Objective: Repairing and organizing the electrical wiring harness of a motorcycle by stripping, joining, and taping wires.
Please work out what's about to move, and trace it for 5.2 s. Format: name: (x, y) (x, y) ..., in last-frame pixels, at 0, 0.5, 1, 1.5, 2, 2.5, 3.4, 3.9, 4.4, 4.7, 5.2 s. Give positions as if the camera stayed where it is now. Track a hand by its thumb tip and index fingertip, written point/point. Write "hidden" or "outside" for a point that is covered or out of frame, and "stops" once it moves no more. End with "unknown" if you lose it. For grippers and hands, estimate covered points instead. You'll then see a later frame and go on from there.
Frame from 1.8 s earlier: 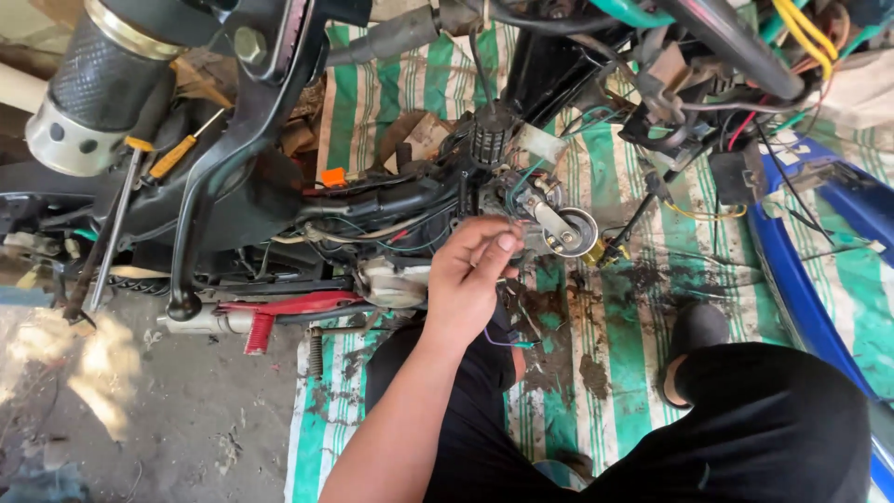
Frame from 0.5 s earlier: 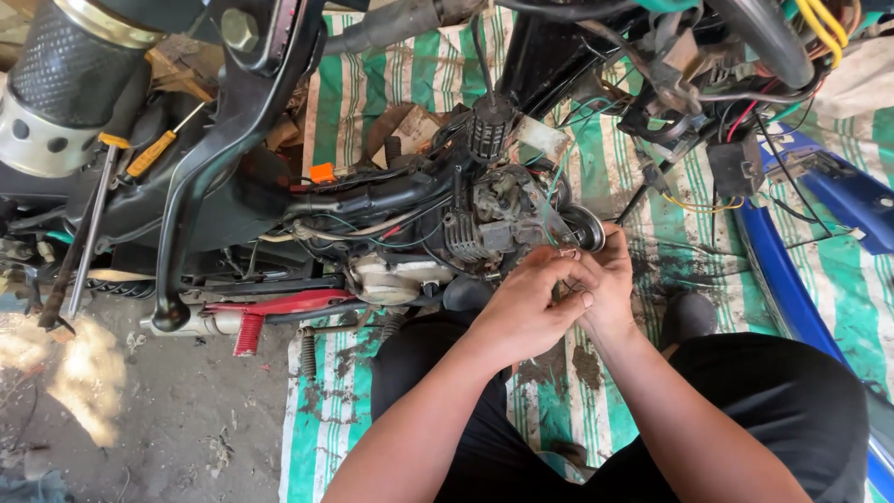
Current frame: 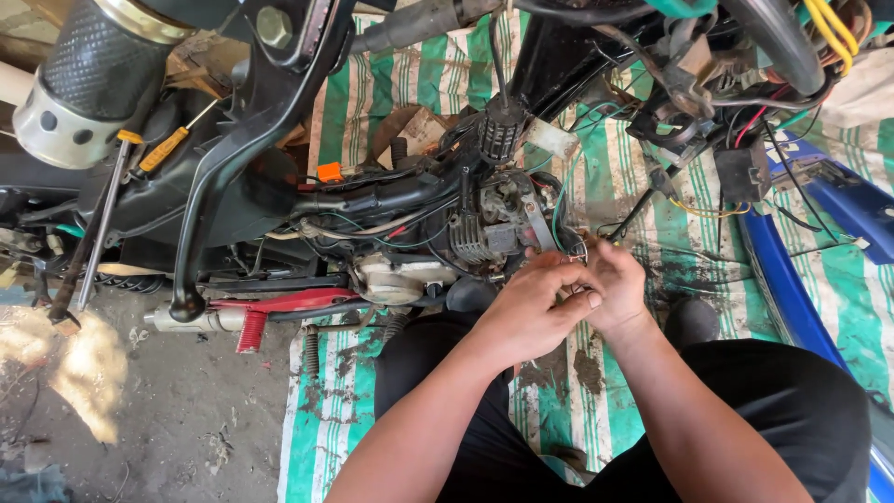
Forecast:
round chrome and black horn with metal bracket and leads: (567, 247) (552, 256) (558, 248) (558, 248) (572, 243) (586, 232) (606, 207) (604, 209) (597, 214) stops
left hand: (592, 295)/(598, 292) (593, 296)/(601, 292) (594, 300)/(602, 298) (599, 304)/(605, 299) (562, 313)/(596, 286) (493, 210)/(499, 211) (490, 189)/(492, 171) stops
right hand: (603, 238)/(577, 237) (577, 226)/(563, 260) (572, 260)/(563, 233) (566, 261)/(549, 227) (587, 228)/(550, 215) (605, 216)/(561, 208) (660, 183)/(596, 187) (659, 187)/(594, 191) (644, 193)/(585, 187) (636, 200)/(582, 190) (626, 221)/(585, 200)

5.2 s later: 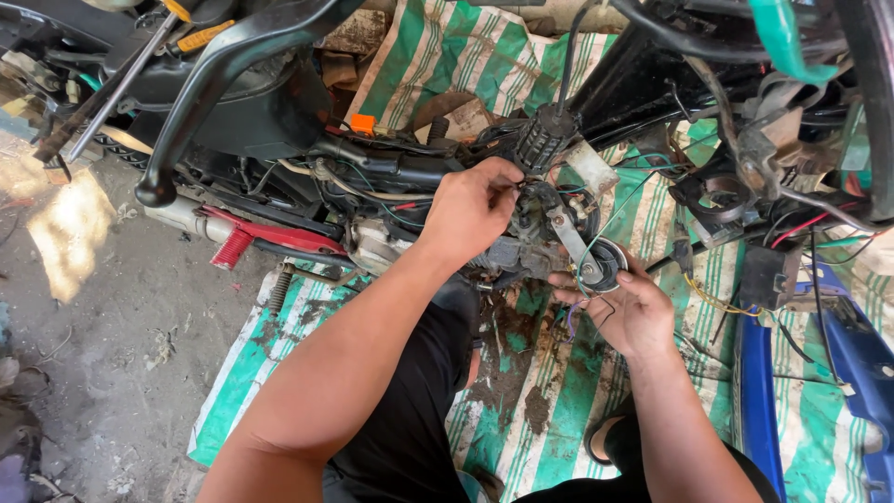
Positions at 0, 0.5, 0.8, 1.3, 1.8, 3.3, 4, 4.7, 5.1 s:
right hand: (629, 279)/(598, 244) (630, 279)/(597, 247) (626, 282)/(595, 250) (626, 283)/(594, 253) (628, 289)/(595, 253) (622, 297)/(591, 251) stops

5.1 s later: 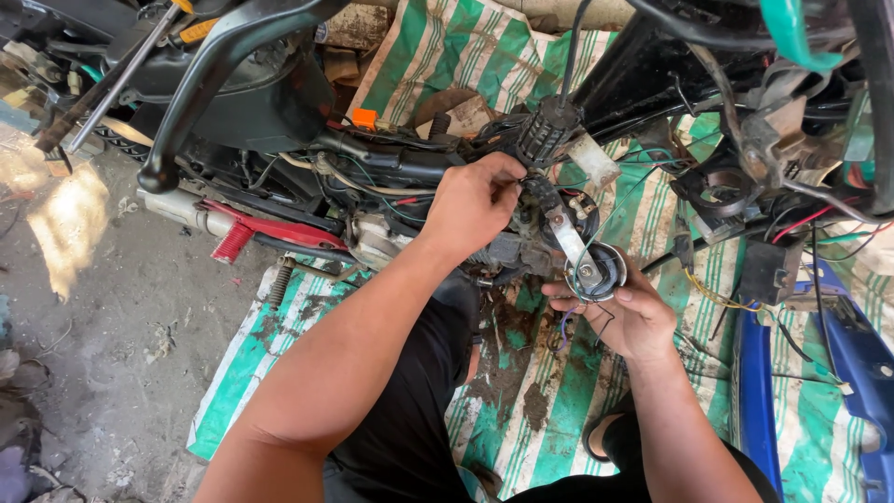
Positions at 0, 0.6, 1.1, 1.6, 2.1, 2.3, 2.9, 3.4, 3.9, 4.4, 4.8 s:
round chrome and black horn with metal bracket and leads: (595, 271) (595, 273) (595, 273) (594, 274) (596, 274) (594, 274) (589, 278) (578, 281) (567, 282) (561, 284) (550, 286)
left hand: (510, 188)/(518, 172) (507, 187)/(518, 171) (507, 188)/(517, 172) (507, 189)/(518, 174) (512, 204)/(506, 178) (515, 199)/(517, 171) (517, 201)/(519, 172) (518, 202)/(520, 175) (521, 194)/(516, 179) (518, 192)/(515, 182) (524, 196)/(524, 201)
right hand: (625, 297)/(593, 256) (624, 299)/(592, 255) (624, 300)/(592, 255) (622, 301)/(592, 255) (618, 301)/(593, 258) (613, 302)/(591, 257) (605, 309)/(593, 258) (581, 319)/(585, 263) (560, 320)/(581, 259) (558, 322)/(573, 261) (551, 326)/(569, 266)

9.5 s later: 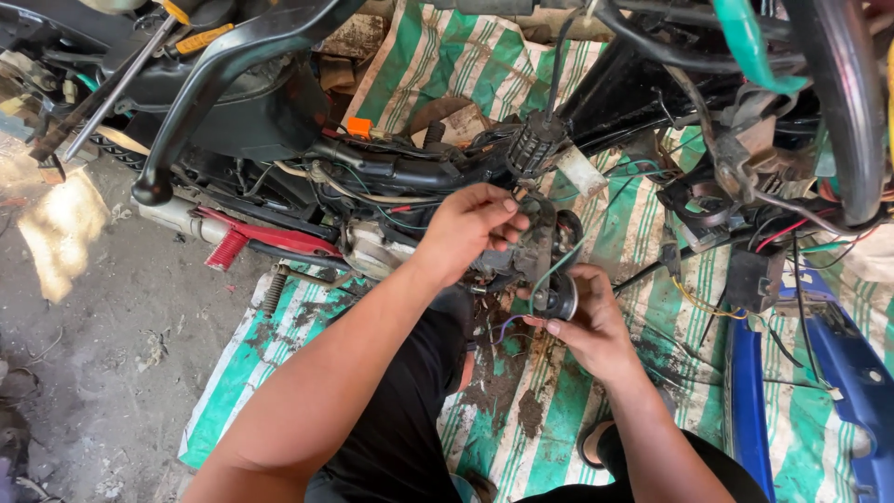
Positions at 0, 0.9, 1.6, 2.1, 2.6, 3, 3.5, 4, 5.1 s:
round chrome and black horn with metal bracket and leads: (556, 295) (587, 257) (597, 239) (602, 194) hidden hidden hidden hidden (565, 307)
thin green wire with terminal: (573, 196) (572, 212) (576, 220) (571, 213) (570, 215) (572, 217) (570, 219) (568, 216) (563, 209)
left hand: (511, 204)/(515, 206) (510, 210)/(517, 215) (518, 228)/(527, 227) (515, 215)/(525, 218) (516, 212)/(524, 217) (512, 218)/(520, 223) (512, 225)/(518, 227) (506, 218)/(513, 221) (504, 204)/(508, 205)
right hand: (542, 329)/(568, 274) (593, 286)/(611, 253) (610, 249)/(614, 221) (607, 191)/(604, 160) (582, 179)/(594, 165) (597, 185)/(602, 166) (590, 181)/(604, 169) (594, 173)/(606, 148) (605, 309)/(540, 281)

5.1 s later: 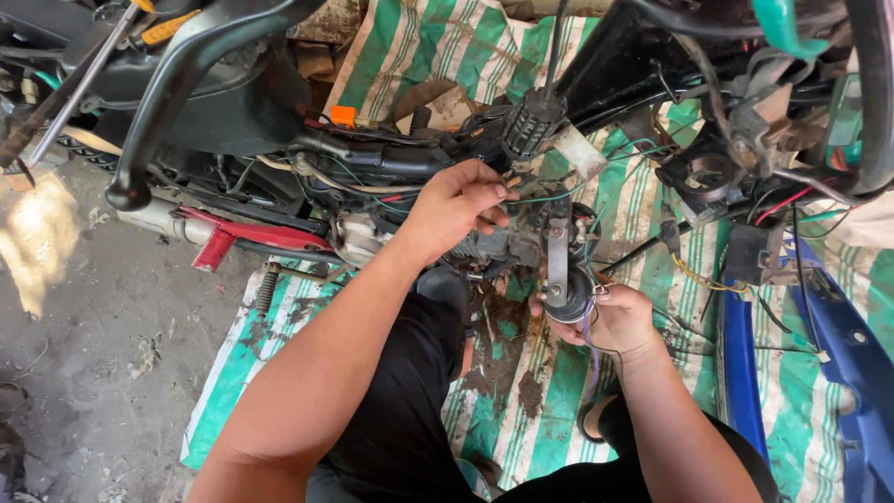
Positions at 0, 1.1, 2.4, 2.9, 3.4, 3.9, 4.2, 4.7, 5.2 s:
round chrome and black horn with metal bracket and leads: (567, 293) (545, 284) stops
left hand: (501, 192)/(505, 192) (511, 195)/(502, 191) (514, 191)/(499, 196) (509, 198)/(504, 177) (505, 196)/(511, 175) (508, 189)/(524, 187) (509, 194)/(528, 187) (508, 193)/(521, 183) (516, 194)/(494, 172)
right hand: (607, 294)/(540, 268) (588, 284)/(523, 266) (581, 281)/(526, 278) (583, 276)/(527, 282) (582, 276)/(524, 279) (582, 275)/(527, 279) (583, 275)/(526, 279) (581, 275)/(523, 274) (577, 280)/(520, 269)

